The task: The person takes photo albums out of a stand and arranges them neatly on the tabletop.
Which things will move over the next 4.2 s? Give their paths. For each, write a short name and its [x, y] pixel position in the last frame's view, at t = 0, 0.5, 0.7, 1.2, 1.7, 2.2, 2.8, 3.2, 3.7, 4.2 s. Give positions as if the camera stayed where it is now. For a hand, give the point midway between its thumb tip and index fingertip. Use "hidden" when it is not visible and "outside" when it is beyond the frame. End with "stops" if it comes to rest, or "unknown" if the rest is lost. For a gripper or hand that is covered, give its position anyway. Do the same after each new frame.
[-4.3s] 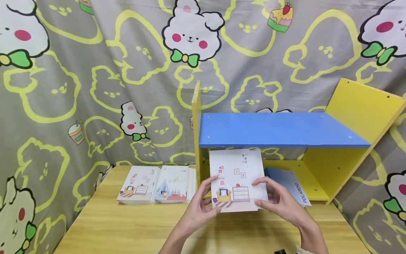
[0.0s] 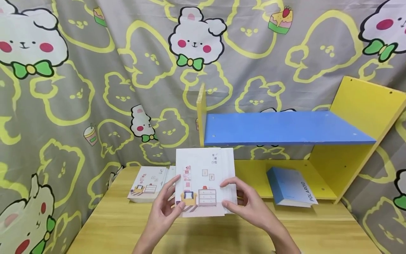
stack of white illustrated photo albums: [206, 182] [197, 183] [194, 183] [187, 185] [181, 186] [176, 186] [170, 189] [165, 190] [160, 192] [154, 196]
left hand: [182, 191] [174, 192] [170, 192] [164, 194] [158, 195] [154, 195] [146, 198] [141, 200] [135, 202] [128, 206]
right hand: [222, 197] [212, 197] [209, 197] [202, 198] [196, 199] [192, 199] [186, 200] [182, 201] [178, 200] [173, 205]

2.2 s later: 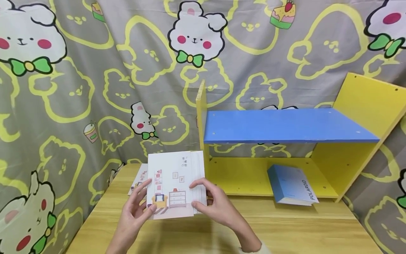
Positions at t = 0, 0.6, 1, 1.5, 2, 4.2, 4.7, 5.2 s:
stack of white illustrated photo albums: [176, 184] [170, 187] [165, 188] [160, 191] [155, 194] [137, 214] [133, 218] [134, 223]
left hand: [153, 193] [145, 196] [140, 198] [134, 200] [128, 204] unknown
right hand: [191, 197] [185, 198] [181, 199] [177, 199] [172, 203] [153, 220] [150, 222] [149, 227]

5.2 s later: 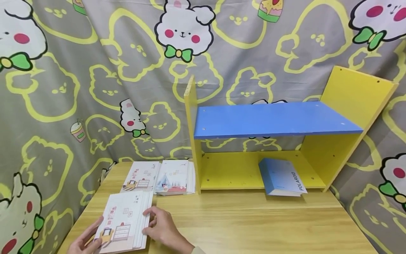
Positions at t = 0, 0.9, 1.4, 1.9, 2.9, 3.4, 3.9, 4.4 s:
right hand: [141, 226] [141, 232] [142, 231] [144, 230] [155, 216] [160, 210] [167, 205] [173, 202]

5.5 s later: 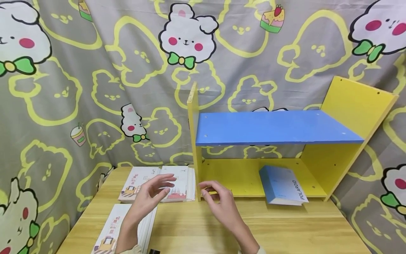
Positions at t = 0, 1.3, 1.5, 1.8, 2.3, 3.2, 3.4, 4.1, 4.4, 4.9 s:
left hand: [171, 184] [187, 178] [192, 178] [198, 178] [208, 178] [231, 183] [237, 184] [250, 188] [259, 192] [267, 193]
right hand: [200, 190] [216, 182] [221, 180] [228, 177] [243, 174] [267, 174] [272, 175] [285, 178] [295, 183] [308, 190]

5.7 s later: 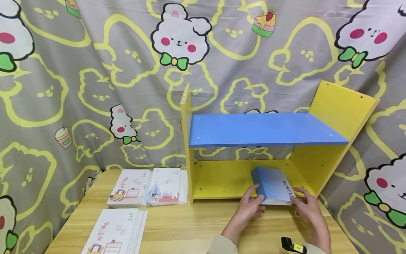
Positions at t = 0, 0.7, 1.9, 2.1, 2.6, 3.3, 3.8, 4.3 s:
left hand: [263, 191] [267, 191] [272, 197] [271, 196] [269, 197] stops

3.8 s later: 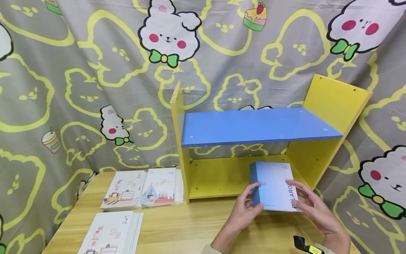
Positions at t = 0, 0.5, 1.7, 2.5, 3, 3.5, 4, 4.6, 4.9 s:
blue Polaroid photo album: [274, 186] [274, 186] [270, 180] [271, 180] [266, 177] [264, 176] [258, 176] [249, 176] [244, 176]
left hand: [263, 196] [263, 197] [259, 193] [259, 194] [254, 193] [251, 193] [246, 193] [235, 192] [229, 192]
right hand: [292, 191] [293, 191] [292, 187] [294, 188] [290, 186] [287, 185] [284, 185] [273, 185] [266, 184]

